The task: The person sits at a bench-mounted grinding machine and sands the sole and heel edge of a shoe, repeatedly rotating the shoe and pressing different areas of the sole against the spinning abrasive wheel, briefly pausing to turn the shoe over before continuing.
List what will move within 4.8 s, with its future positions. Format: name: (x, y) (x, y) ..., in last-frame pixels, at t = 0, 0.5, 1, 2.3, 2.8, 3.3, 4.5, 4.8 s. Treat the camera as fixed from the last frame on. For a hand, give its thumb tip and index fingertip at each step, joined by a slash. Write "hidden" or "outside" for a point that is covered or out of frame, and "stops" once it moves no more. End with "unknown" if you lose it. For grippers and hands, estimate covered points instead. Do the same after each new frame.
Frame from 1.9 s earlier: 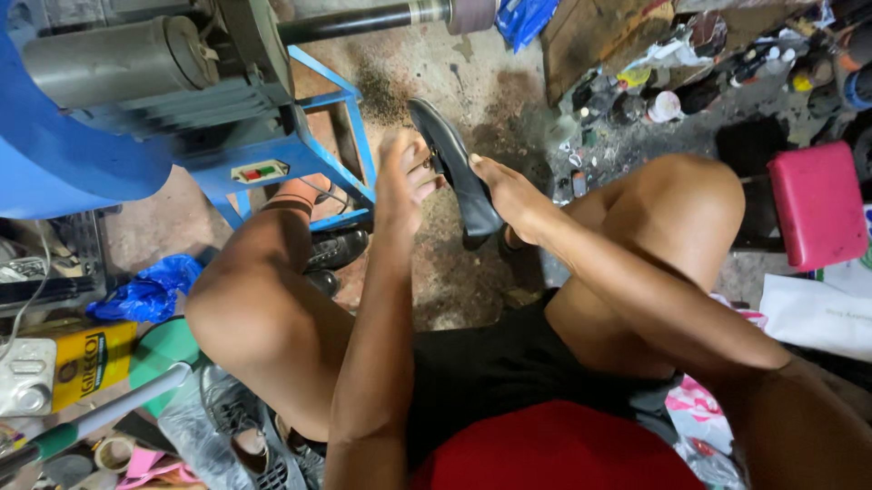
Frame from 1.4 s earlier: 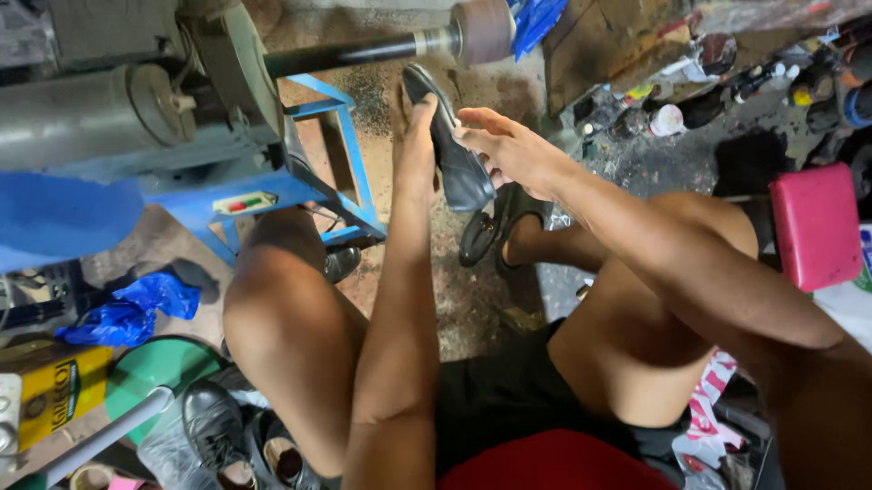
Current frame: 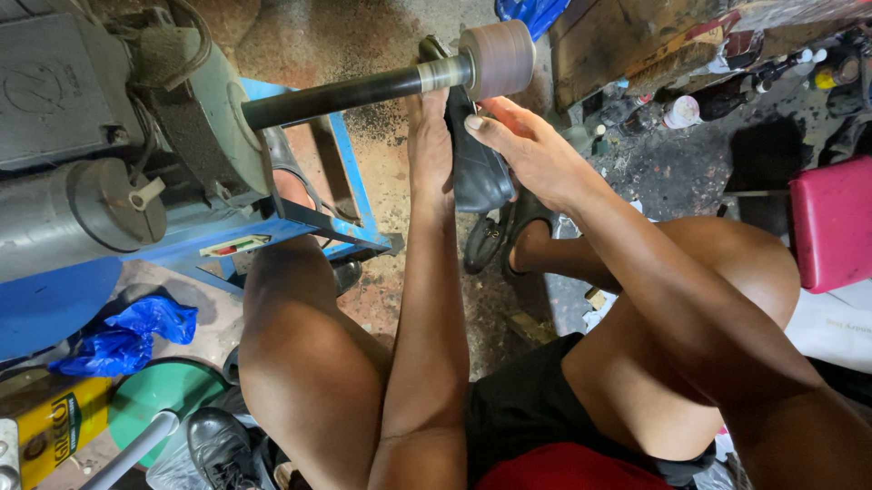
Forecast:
black leather shoe: (470, 142) (471, 145) (475, 153) (481, 165) (486, 172) (490, 178) (478, 185) (476, 180)
left hand: (428, 74)/(432, 63) (433, 79)/(436, 62) (439, 89)/(441, 72) (453, 109)/(426, 80) (460, 118)/(426, 80) (466, 126)/(433, 87) (451, 122)/(433, 87) (446, 105)/(427, 70)
right hand: (472, 118)/(463, 94) (479, 127)/(480, 102) (479, 136)/(475, 102) (489, 158)/(486, 118) (494, 166)/(476, 123) (498, 175)/(485, 129) (471, 164)/(469, 115) (463, 146)/(478, 101)

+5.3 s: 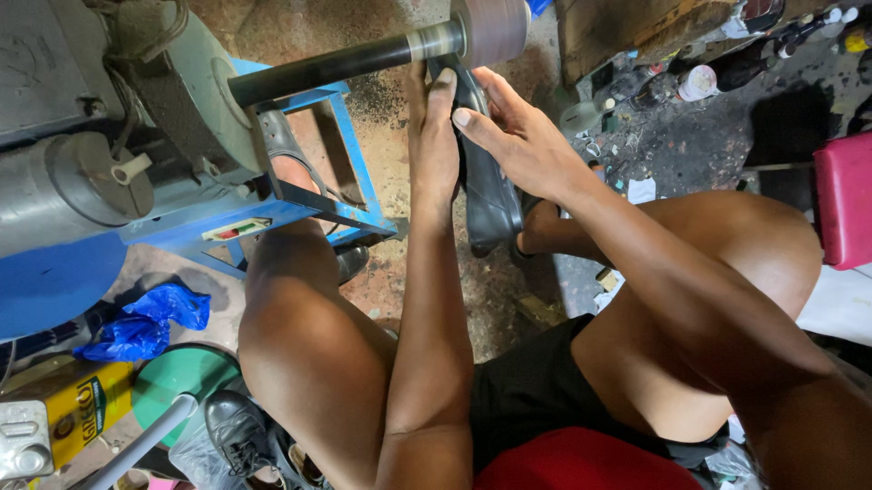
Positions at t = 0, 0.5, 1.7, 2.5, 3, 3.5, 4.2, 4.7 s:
left hand: (445, 73)/(423, 37) (452, 86)/(433, 49) (468, 116)/(441, 61) (496, 155)/(452, 78) (481, 126)/(438, 68) (479, 116)/(434, 58) (491, 133)/(442, 63) (493, 146)/(446, 65)
right hand: (461, 116)/(479, 70) (469, 129)/(478, 72) (482, 161)/(490, 91) (481, 124)/(470, 90) (465, 100)/(452, 89) (463, 90)/(451, 93) (475, 108)/(457, 87) (481, 119)/(465, 84)

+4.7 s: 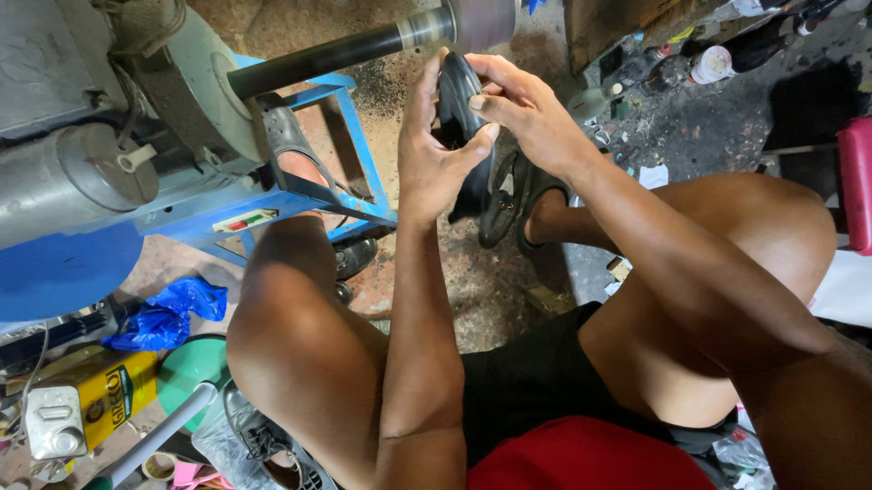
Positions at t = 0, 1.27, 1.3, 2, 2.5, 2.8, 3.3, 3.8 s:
black leather shoe: (467, 131) (463, 123) (462, 123) (465, 105) (455, 97) (451, 89) stops
left hand: (489, 131)/(440, 52) (487, 130)/(444, 48) (487, 130)/(444, 48) (490, 139)/(449, 58) (424, 102)/(412, 107) (436, 98)/(423, 86) (432, 85)/(430, 83) (433, 85)/(429, 82)
right hand: (476, 105)/(461, 71) (465, 93)/(457, 77) (466, 94)/(457, 77) (464, 117)/(466, 89) (460, 110)/(459, 65) (459, 101)/(465, 61) (443, 86)/(464, 76) (445, 85)/(463, 74)

